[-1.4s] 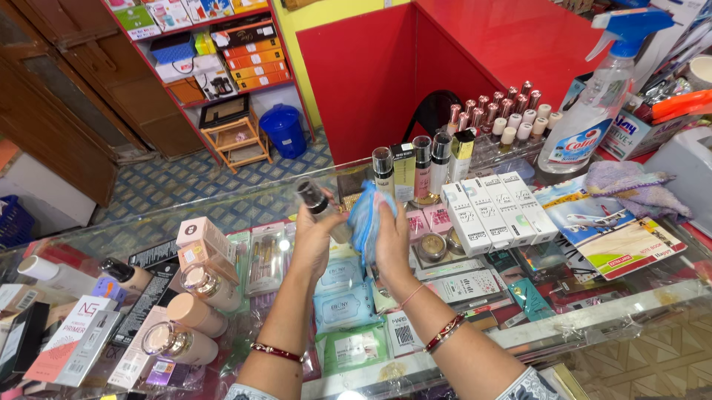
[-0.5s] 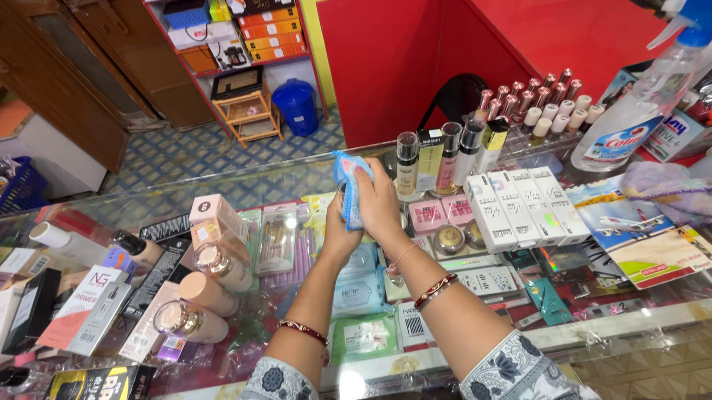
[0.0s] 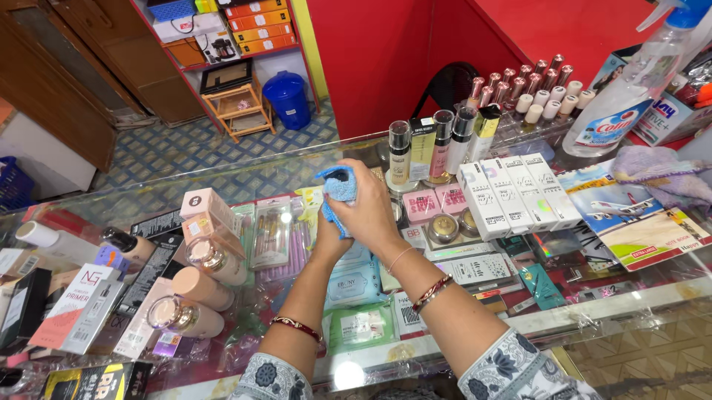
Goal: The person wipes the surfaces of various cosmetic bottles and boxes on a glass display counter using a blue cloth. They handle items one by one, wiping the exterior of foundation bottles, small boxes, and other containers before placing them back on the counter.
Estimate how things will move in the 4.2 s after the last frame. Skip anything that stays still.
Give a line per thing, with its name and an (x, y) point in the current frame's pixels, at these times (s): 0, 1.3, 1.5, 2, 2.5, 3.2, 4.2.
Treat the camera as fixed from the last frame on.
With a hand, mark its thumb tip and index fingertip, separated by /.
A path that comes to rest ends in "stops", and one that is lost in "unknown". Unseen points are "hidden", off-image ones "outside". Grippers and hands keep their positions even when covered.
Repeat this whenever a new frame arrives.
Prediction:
blue cloth: (338, 193) (338, 183) (343, 199) (342, 187) (347, 207) (362, 219) (343, 217)
beige foundation bottle with black cap: (339, 181) (340, 172) (347, 184) (343, 177) (346, 190) (325, 210) (315, 207)
left hand: (365, 217)/(354, 188) (358, 218)/(351, 193) (359, 222)/(359, 202) (361, 216)/(353, 192) (337, 209)/(300, 180) (324, 203)/(317, 199) (322, 200)/(312, 199)
right hand: (327, 198)/(340, 166) (332, 187)/(345, 154) (335, 201)/(347, 173) (334, 190)/(347, 159) (347, 216)/(357, 181) (355, 228)/(356, 199) (357, 232)/(353, 198)

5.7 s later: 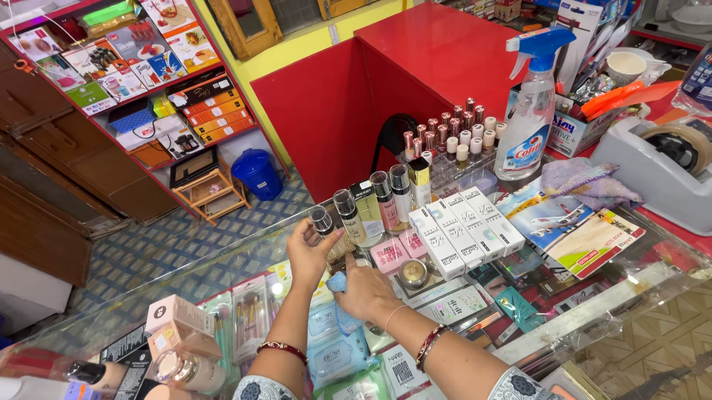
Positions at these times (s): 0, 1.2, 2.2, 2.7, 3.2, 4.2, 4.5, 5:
blue cloth: (337, 283) (335, 282) (238, 351) outside outside outside outside outside
left hand: (341, 230)/(329, 220) (328, 247)/(298, 231) (194, 365)/(201, 344) outside outside outside outside outside
right hand: (337, 291)/(355, 250) (337, 291)/(336, 264) (224, 361)/(222, 338) outside outside outside outside outside

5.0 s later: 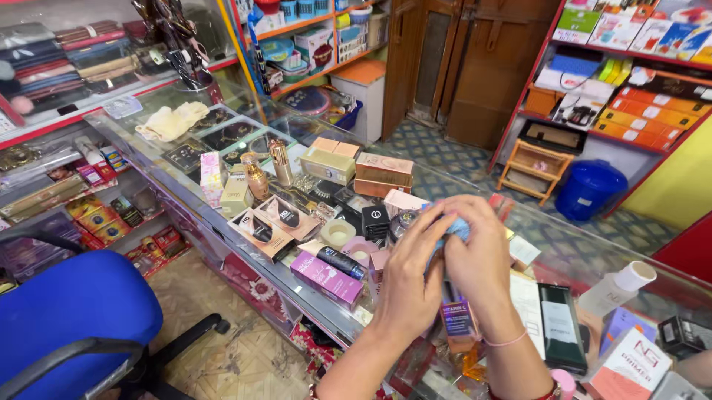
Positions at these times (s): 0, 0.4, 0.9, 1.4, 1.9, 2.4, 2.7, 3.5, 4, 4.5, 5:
blue cloth: (454, 230) (432, 202) (304, 186) (205, 201) (195, 203) (192, 200) (184, 200) (161, 189) (221, 205) (348, 299) outside
pale gold cosmetic box: (235, 192) (235, 192) (235, 192) (235, 192) (235, 192) (213, 176) (209, 174) (184, 145) (256, 148) (393, 191) outside
left hand: (438, 253)/(449, 213) (375, 204)/(385, 178) (263, 187)/(261, 169) (187, 189)/(180, 169) (185, 178)/(184, 157) (187, 186)/(184, 174) (183, 186)/(179, 174) (164, 174)/(159, 161) (229, 183)/(224, 165) (356, 253)/(354, 228) outside
right hand: (456, 230)/(440, 209) (447, 198)/(434, 176) (314, 192)/(301, 170) (212, 209)/(200, 195) (204, 212)/(190, 188) (199, 203)/(197, 185) (193, 207)/(190, 182) (173, 202)/(163, 164) (229, 223)/(222, 174) (356, 326)/(358, 257) outside

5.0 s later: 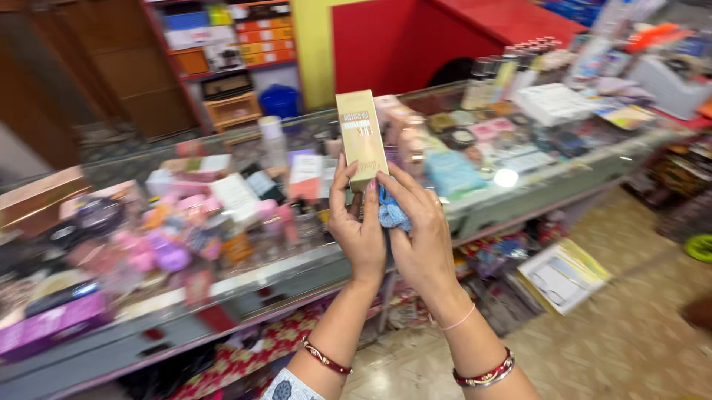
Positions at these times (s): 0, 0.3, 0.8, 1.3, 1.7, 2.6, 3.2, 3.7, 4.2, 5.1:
blue cloth: (390, 212) (504, 211) (557, 163) (506, 138) (497, 93) (442, 109) (452, 111) (464, 113) (451, 115) (470, 104)
pale gold cosmetic box: (362, 138) (481, 141) (539, 110) (475, 101) (464, 118) (462, 129) (456, 133) (463, 106) (453, 129) (457, 128)
left hand: (370, 186)/(356, 166) (487, 182)/(474, 165) (552, 140)/(533, 120) (490, 123)/(471, 107) (483, 129)/(460, 116) (483, 131)/(456, 119) (477, 138)/(454, 123) (473, 126)/(461, 116) (478, 135)/(452, 124) (474, 131)/(457, 108)
right hand: (402, 226)/(382, 175) (511, 227)/(499, 175) (564, 167)/(552, 126) (512, 135)/(489, 110) (494, 95)/(491, 78) (447, 107)/(438, 98) (454, 113)/(445, 100) (472, 127)/(460, 116) (460, 103)/(447, 98) (478, 94)/(470, 89)

